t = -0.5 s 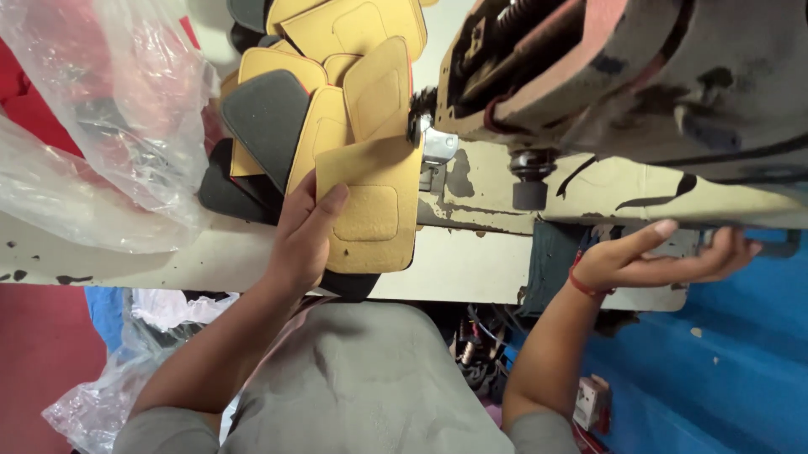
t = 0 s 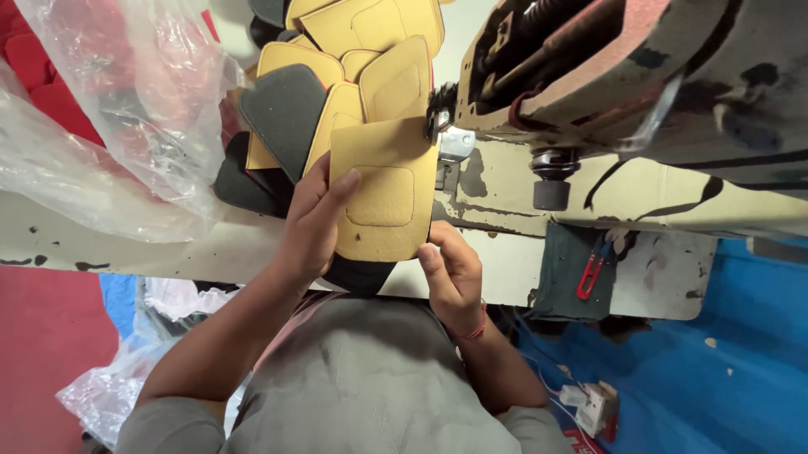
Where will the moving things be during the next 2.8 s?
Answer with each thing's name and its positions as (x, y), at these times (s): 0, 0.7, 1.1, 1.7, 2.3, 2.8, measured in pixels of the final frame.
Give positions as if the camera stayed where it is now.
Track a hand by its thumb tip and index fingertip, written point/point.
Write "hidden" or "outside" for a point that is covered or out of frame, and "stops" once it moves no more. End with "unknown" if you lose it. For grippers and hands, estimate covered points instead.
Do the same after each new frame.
yellow stitched leather pad: (383, 190) (383, 179) (385, 175) (387, 126) (384, 80) (363, 102)
left hand: (353, 174)/(370, 148) (368, 213)/(371, 199) (368, 219)/(385, 192) (379, 168)/(390, 164) (382, 121)/(390, 116) (370, 134)/(372, 129)
right hand: (426, 248)/(414, 236) (413, 249)/(407, 241) (422, 242)/(405, 242) (431, 199)/(411, 202) (410, 239)/(400, 235) (402, 238)/(393, 234)

